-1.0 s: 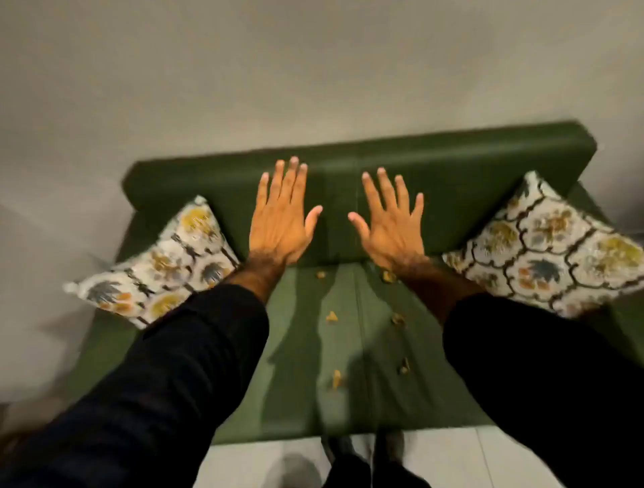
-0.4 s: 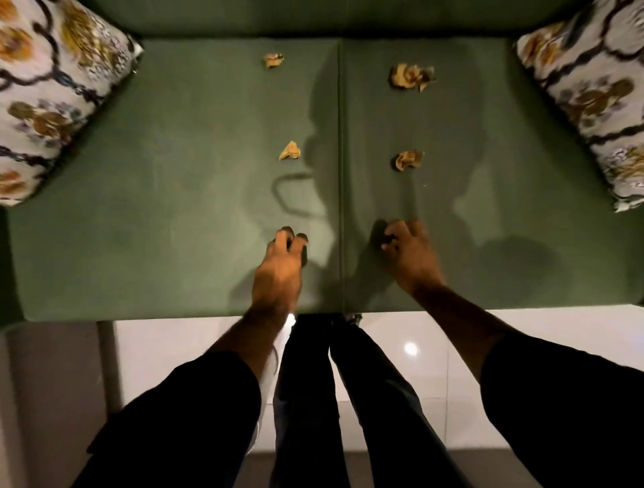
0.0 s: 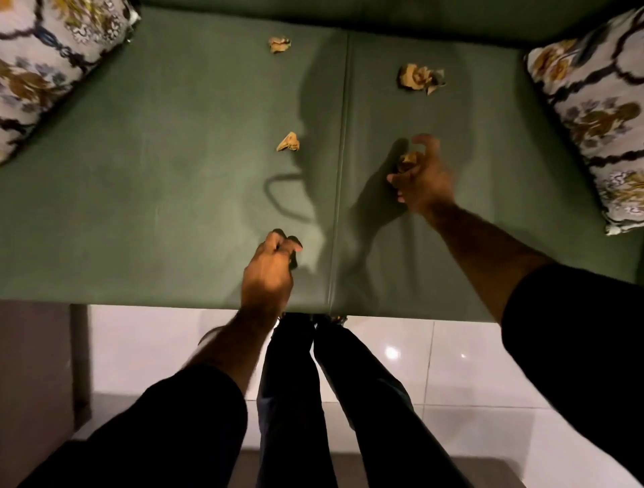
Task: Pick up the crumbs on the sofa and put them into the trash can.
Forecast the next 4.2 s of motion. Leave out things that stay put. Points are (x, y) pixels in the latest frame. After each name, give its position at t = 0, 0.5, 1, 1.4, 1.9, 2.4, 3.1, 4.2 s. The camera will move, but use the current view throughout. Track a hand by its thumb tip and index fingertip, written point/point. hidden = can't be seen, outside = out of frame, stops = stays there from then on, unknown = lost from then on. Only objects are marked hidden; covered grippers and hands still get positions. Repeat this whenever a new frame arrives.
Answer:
curled yellow-brown crumb: (410, 160) (341, 264) (224, 406) (204, 381) hidden hidden hidden hidden
large crumpled yellow crumb: (420, 78) (420, 78) (420, 78) (420, 78) (420, 78) (412, 79) hidden (205, 386)
left hand: (283, 263)/(298, 249) (277, 383)/(294, 367) (184, 428)/(191, 418) (185, 390)/(194, 378) (211, 332)/(228, 324) (303, 155)/(300, 130) (287, 74)/(296, 62) (199, 412)/(185, 396)
right hand: (393, 177)/(413, 145) (331, 264)/(339, 262) (222, 413)/(229, 398) (209, 384)/(217, 363) (290, 326)/(281, 323) (404, 109)/(414, 61) (404, 198)/(398, 193) (216, 405)/(212, 380)

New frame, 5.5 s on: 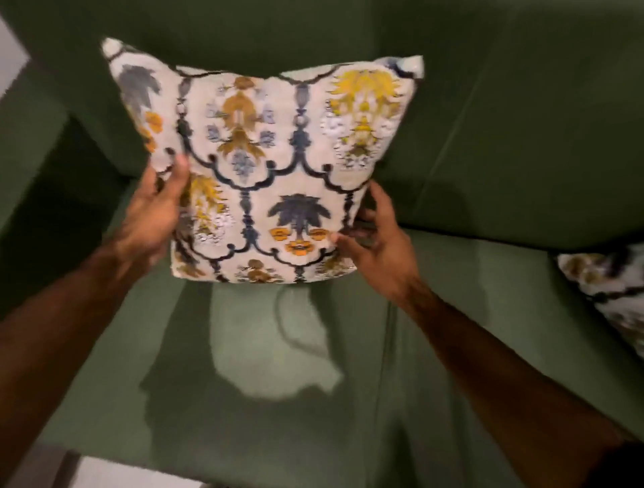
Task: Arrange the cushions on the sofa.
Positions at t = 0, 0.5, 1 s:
floral patterned cushion: (260, 171) (398, 196) (398, 196)
floral patterned cushion: (614, 292) (614, 292) outside
left hand: (190, 156)/(192, 149) (611, 321)/(582, 270) (606, 282)/(562, 251)

